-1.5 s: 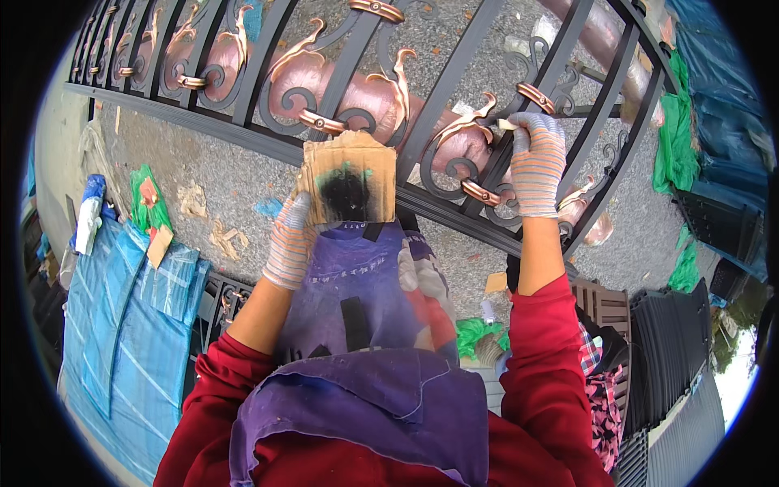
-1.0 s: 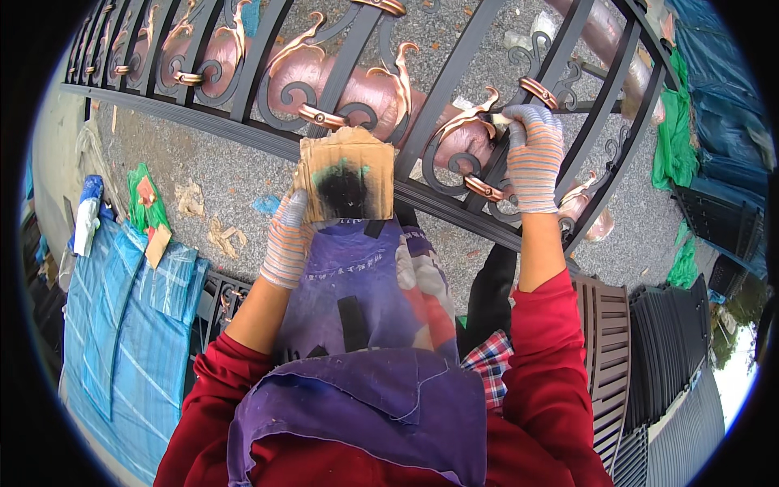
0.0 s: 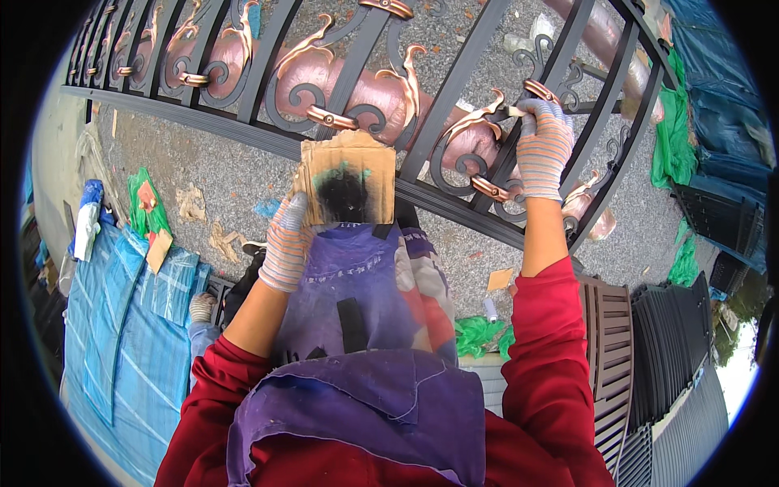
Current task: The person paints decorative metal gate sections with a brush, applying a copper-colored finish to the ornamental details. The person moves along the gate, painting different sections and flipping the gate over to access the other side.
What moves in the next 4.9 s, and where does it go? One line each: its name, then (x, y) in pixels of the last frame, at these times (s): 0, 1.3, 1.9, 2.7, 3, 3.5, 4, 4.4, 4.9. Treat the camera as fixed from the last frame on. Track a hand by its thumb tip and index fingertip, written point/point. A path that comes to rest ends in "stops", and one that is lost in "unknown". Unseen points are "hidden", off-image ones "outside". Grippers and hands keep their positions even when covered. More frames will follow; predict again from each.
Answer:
paint-stained cardboard piece: (348, 180) (469, 201) (469, 209) (470, 211) (469, 211) (457, 193) (357, 166) (278, 161) (269, 153)
small paintbrush: (514, 112) (561, 234) (586, 189) (588, 189) (600, 194) (504, 221) (376, 201) (393, 149) (422, 59)
left hand: (299, 197)/(315, 182) (428, 204)/(432, 184) (432, 213)/(435, 196) (436, 217)/(436, 196) (432, 217)/(435, 197) (409, 205)/(417, 185) (313, 192)/(327, 175) (246, 189)/(257, 172) (230, 180)/(248, 166)
right hand: (529, 117)/(526, 108) (558, 243)/(565, 237) (594, 198)/(595, 191) (594, 196)/(596, 187) (606, 206)/(609, 196) (517, 231)/(520, 222) (399, 210)/(387, 198) (407, 163)/(402, 149) (433, 65)/(435, 54)

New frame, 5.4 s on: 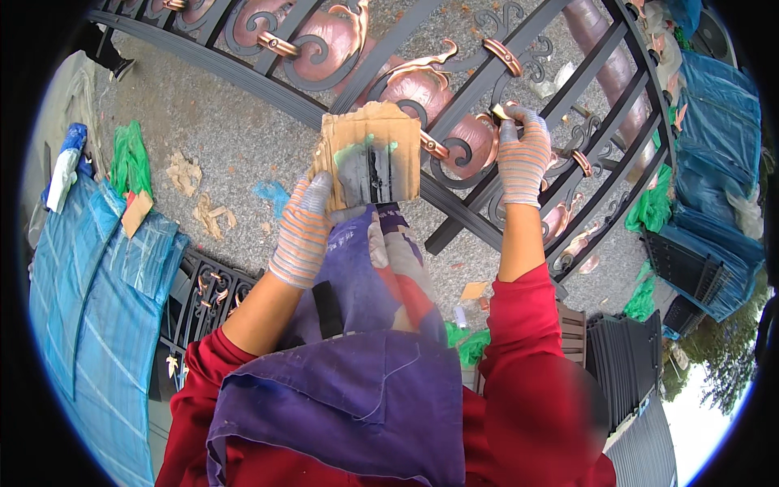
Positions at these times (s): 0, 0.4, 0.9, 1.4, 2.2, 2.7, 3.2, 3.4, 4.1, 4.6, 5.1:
paint-stained cardboard piece: (371, 156) (376, 159) (375, 161) (372, 161) (380, 157) (364, 156) (311, 127) (294, 118) (332, 94) (358, 99) (356, 97)
small paintbrush: (499, 112) (497, 114) (510, 114) (513, 105) (506, 124) (541, 103) (358, 128) (304, 124) (462, 98) (519, 61) (531, 65)
left hand: (325, 179)/(340, 166) (329, 178)/(345, 163) (328, 182)/(344, 166) (330, 183)/(346, 172) (336, 176)/(351, 161) (315, 175)/(333, 157) (262, 148)/(282, 134) (247, 139)/(270, 126) (277, 114)/(296, 103) (305, 119)/(320, 110) (303, 116)/(320, 109)
right hand: (512, 122)/(514, 112) (509, 124)/(510, 115) (514, 124)/(519, 117) (517, 118)/(523, 109) (514, 136)/(516, 127) (546, 114)/(548, 104) (373, 143)/(371, 128) (322, 137)/(315, 121) (475, 115)/(478, 100) (530, 70)/(530, 59) (543, 73)/(543, 64)

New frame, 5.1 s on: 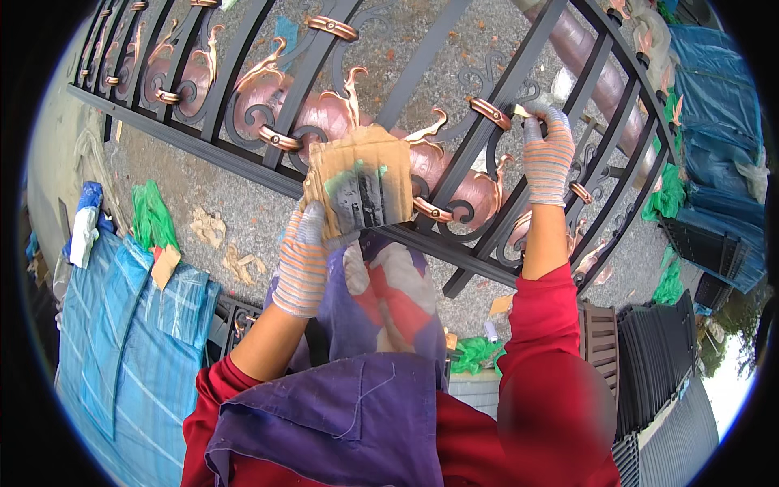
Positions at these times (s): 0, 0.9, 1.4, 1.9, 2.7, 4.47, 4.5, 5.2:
paint-stained cardboard piece: (360, 181) (366, 175) (355, 171) (306, 167) (307, 175) (217, 154) (213, 154) (197, 131)
small paintbrush: (520, 111) (446, 166) (361, 203) (467, 158) (462, 141) (242, 158) (231, 158) (226, 158)
left hand: (317, 209)/(330, 194) (323, 204)/(333, 187) (319, 204)/(322, 191) (273, 211)/(277, 192) (266, 201)/(287, 191) (202, 194)/(204, 170) (196, 194)/(199, 169) (171, 167)/(177, 148)
right hand: (533, 118)/(532, 108) (461, 175)/(456, 162) (378, 210)/(374, 200) (477, 169)/(477, 158) (475, 149)/(472, 139) (257, 171)/(251, 159) (243, 170)/(237, 159) (238, 168)/(234, 154)

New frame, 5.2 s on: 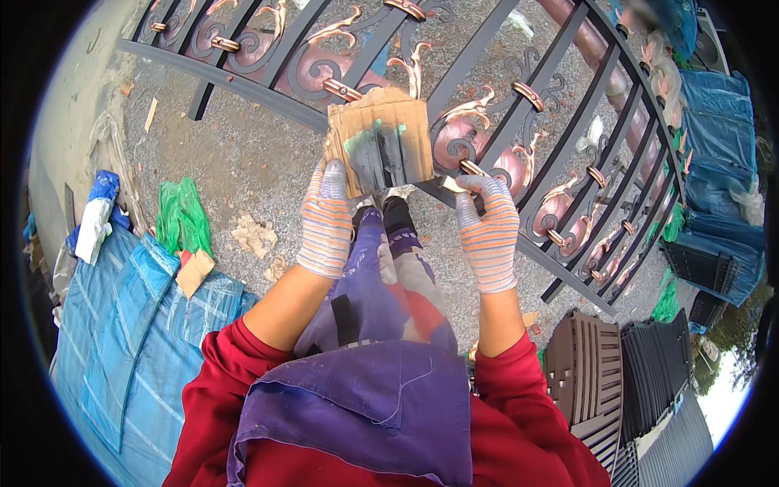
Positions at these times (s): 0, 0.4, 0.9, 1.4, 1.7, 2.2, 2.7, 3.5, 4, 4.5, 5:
paint-stained cardboard piece: (381, 142) (384, 139) (386, 142) (386, 142) (384, 145) (384, 145) (390, 147) (435, 146) (456, 146) (408, 125) (418, 133)
small paintbrush: (450, 184) (504, 132) (493, 113) (482, 111) (495, 109) (498, 104) (495, 105) (486, 149) (475, 169) (546, 163) (528, 156)
left hand: (340, 173)/(340, 154) (362, 179)/(355, 162) (348, 170)/(354, 161) (347, 164)/(358, 158) (344, 169)/(356, 164) (345, 170)/(351, 161) (356, 169)/(363, 159) (388, 176)/(394, 163) (416, 184)/(411, 159) (369, 145)/(370, 136) (376, 149)/(380, 141)
right hand: (465, 195)/(466, 183) (512, 142)/(514, 133) (506, 120)/(504, 113) (497, 118)/(495, 110) (508, 116)/(506, 107) (510, 110)/(508, 101) (508, 110)/(506, 101) (499, 162)/(497, 150) (490, 179)/(490, 167) (551, 172)/(553, 165) (535, 165)/(535, 157)

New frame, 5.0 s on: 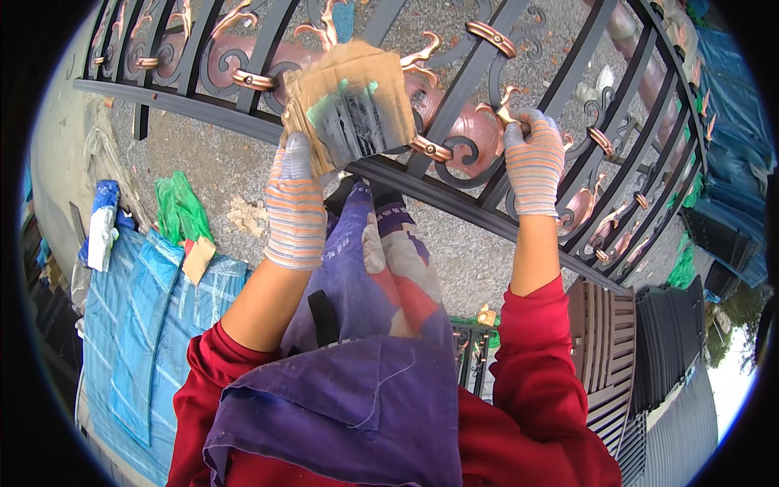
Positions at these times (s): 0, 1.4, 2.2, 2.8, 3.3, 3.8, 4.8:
paint-stained cardboard piece: (349, 106) (314, 101) (211, 67) (194, 64) (190, 67) (185, 67) (204, 70)
small paintbrush: (505, 116) (540, 101) (189, 103) (325, 68) (352, 31) (342, 19) (364, 33)
left hand: (295, 138)/(306, 124) (272, 145)/(278, 125) (176, 106)/(183, 93) (162, 101)/(171, 87) (159, 103)/(166, 87) (152, 99)/(164, 84) (175, 106)/(187, 93)
right hand: (515, 127)/(514, 117) (546, 117)/(548, 107) (199, 118)/(192, 101) (331, 82)/(338, 68) (358, 41)/(364, 30) (350, 27)/(357, 17) (367, 45)/(376, 35)

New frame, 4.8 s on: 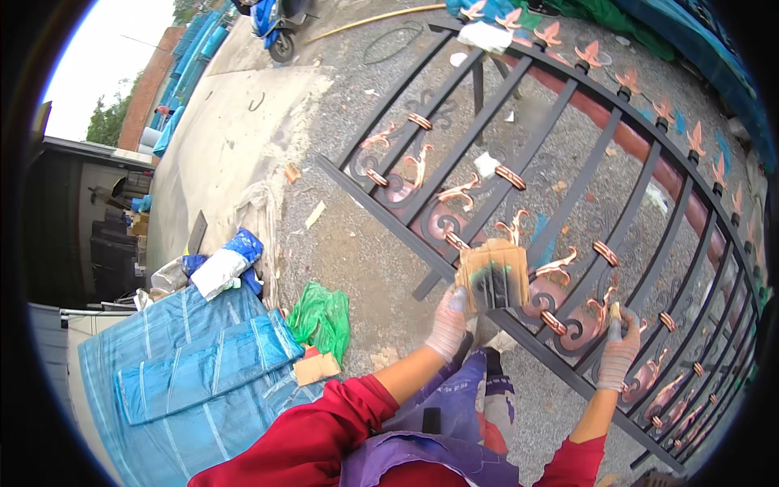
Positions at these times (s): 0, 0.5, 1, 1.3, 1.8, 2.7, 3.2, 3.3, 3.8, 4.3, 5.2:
paint-stained cardboard piece: (493, 276) (486, 237) (436, 180) (436, 189) (397, 174) (386, 191) (387, 190) (387, 192) (467, 219) (489, 230) (461, 214)
small paintbrush: (615, 310) (599, 312) (441, 208) (425, 213) (499, 255) (527, 233) (522, 230) (531, 235) (500, 261) (482, 251) (568, 271)
left hand: (460, 292)/(465, 283) (456, 260)/(448, 242) (398, 202)/(400, 183) (396, 201)/(404, 191) (363, 183)/(370, 175) (355, 199)/(365, 193) (356, 195)/(368, 190) (356, 195)/(367, 190) (429, 224)/(433, 216) (441, 237)/(455, 219) (412, 214)/(424, 209)
right hand: (616, 321)/(619, 314) (600, 322)/(605, 312) (439, 224)/(450, 215) (426, 225)/(435, 219) (497, 265)/(505, 261) (529, 241)/(536, 238) (524, 237)/(531, 234) (532, 242)/(539, 240) (495, 270)/(505, 265) (480, 264)/(487, 259) (576, 280)/(577, 273)

